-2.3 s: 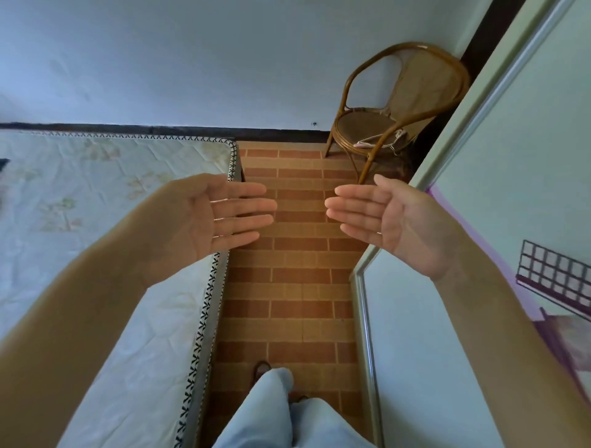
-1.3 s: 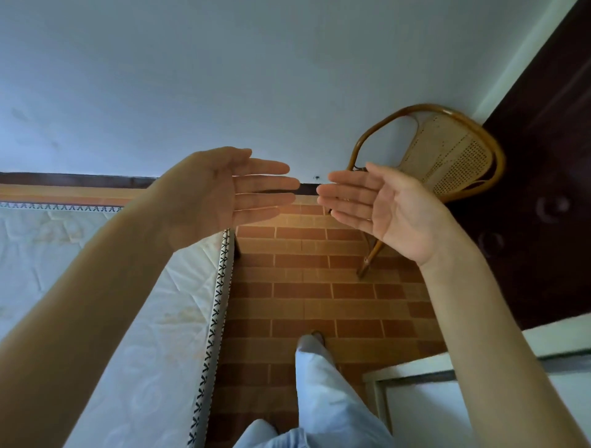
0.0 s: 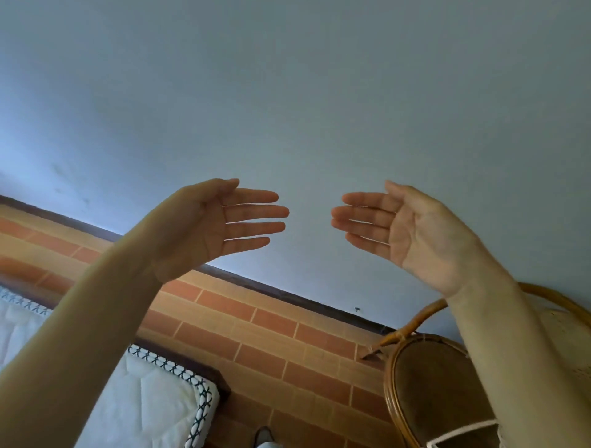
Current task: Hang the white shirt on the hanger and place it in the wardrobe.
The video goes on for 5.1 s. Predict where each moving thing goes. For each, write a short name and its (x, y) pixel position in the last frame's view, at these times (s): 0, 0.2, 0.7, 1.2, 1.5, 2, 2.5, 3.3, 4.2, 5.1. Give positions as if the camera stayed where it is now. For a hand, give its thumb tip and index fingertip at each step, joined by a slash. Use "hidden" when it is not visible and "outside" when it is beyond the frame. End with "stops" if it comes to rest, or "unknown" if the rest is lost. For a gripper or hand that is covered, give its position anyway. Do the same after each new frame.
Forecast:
left hand: (239, 187)/(276, 202) (183, 144)/(218, 159) unknown
right hand: (382, 186)/(341, 203) (312, 136)/(277, 153) (175, 93)/(156, 113) (71, 65)/(57, 83) (12, 63)/(2, 83) outside outside outside outside outside

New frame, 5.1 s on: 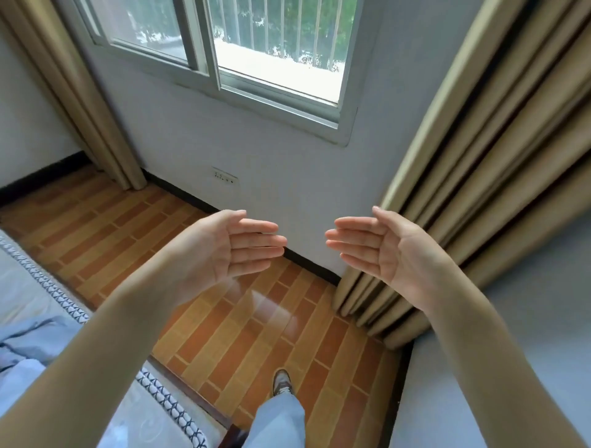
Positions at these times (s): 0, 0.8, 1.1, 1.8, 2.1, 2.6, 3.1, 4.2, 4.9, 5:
white shirt with grey striped hem: (18, 383) (18, 383) (18, 383) (18, 383) (18, 383) (18, 383) (18, 383) outside outside outside
left hand: (245, 216)/(273, 229) (115, 145)/(146, 153) (48, 145)/(83, 147) outside outside outside outside outside outside unknown
right hand: (372, 212)/(333, 226) (197, 102)/(179, 120) (129, 87)/(116, 108) outside outside outside outside outside unknown

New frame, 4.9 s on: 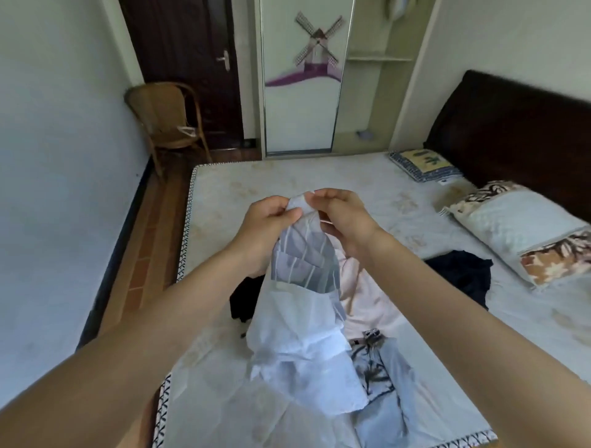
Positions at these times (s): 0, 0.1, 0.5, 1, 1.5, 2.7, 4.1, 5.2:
white shirt with grey striped hem: (303, 325) (308, 310) (319, 278) (341, 270) (324, 237) (391, 240) (352, 233) (306, 245)
left hand: (296, 215)/(296, 219) (298, 187)/(301, 187) (329, 62)/(327, 72) outside outside (308, 150)/(325, 100) outside outside
right hand: (306, 196)/(308, 198) (308, 168)/(310, 170) (348, 35)/(359, 41) outside (378, 220)/(377, 168) outside (500, 56)/(505, 58) (355, 114)/(358, 132)

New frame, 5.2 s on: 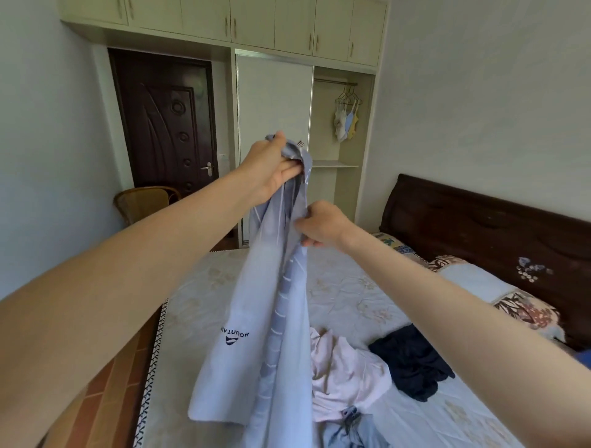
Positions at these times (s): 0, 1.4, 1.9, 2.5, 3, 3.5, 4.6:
white shirt with grey striped hem: (272, 309) (274, 306) (271, 313) (297, 291) (274, 320) (253, 313) (299, 283)
left hand: (282, 138)/(296, 149) (254, 142)/(263, 157) (262, 159)/(281, 198) (271, 264)/(266, 274) (255, 193)/(256, 204) (288, 193)/(287, 200) (231, 197)/(236, 210)
right hand: (294, 224)/(298, 233) (296, 186)/(298, 166) (306, 193)/(287, 193) (324, 142)/(314, 150) (350, 236)/(346, 230) (274, 219)/(278, 197) (379, 185)/(387, 186)

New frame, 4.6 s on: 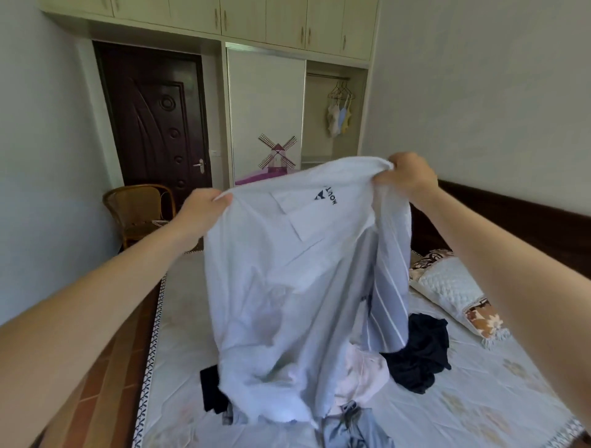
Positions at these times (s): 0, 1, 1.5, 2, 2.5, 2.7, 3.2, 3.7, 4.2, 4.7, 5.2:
white shirt with grey striped hem: (300, 282) (281, 314) (293, 272) (266, 297) (281, 313) (306, 306) (330, 290) (322, 292) (329, 290) (270, 299) (250, 296)
left hand: (228, 195)/(233, 208) (298, 189)/(285, 181) (265, 212)/(261, 218) (270, 193)/(263, 191) (282, 206)/(277, 214) (272, 203)/(280, 231) (319, 246)/(298, 227) (296, 251)/(298, 239) (265, 213)/(262, 222) (279, 147)/(276, 145) (261, 137)/(260, 138)
right hand: (379, 180)/(387, 182) (285, 202)/(291, 199) (328, 153)/(334, 150) (310, 240)/(325, 209) (314, 185)/(315, 195) (309, 160)/(321, 169) (328, 133)/(332, 132) (343, 143)/(347, 141) (368, 142)/(369, 164) (360, 198)/(374, 225) (290, 209)/(299, 221)

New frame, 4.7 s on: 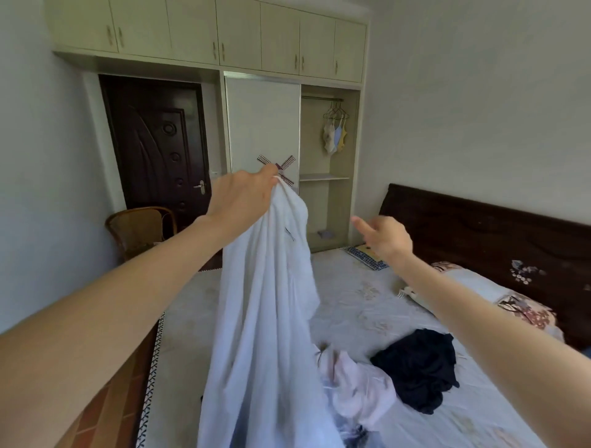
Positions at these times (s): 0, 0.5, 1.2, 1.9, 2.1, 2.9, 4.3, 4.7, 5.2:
white shirt with grey striped hem: (266, 319) (247, 317) (271, 389) (266, 330) (257, 345) outside outside outside outside
left hand: (270, 172)/(269, 170) (253, 164)/(252, 164) (231, 312)/(190, 310) (223, 223)/(222, 241) (208, 227)/(211, 245) outside unknown
right hand: (351, 216)/(366, 242) (284, 230)/(293, 241) (301, 301)/(327, 282) (298, 217)/(311, 220) (277, 222)/(282, 228) outside outside outside outside

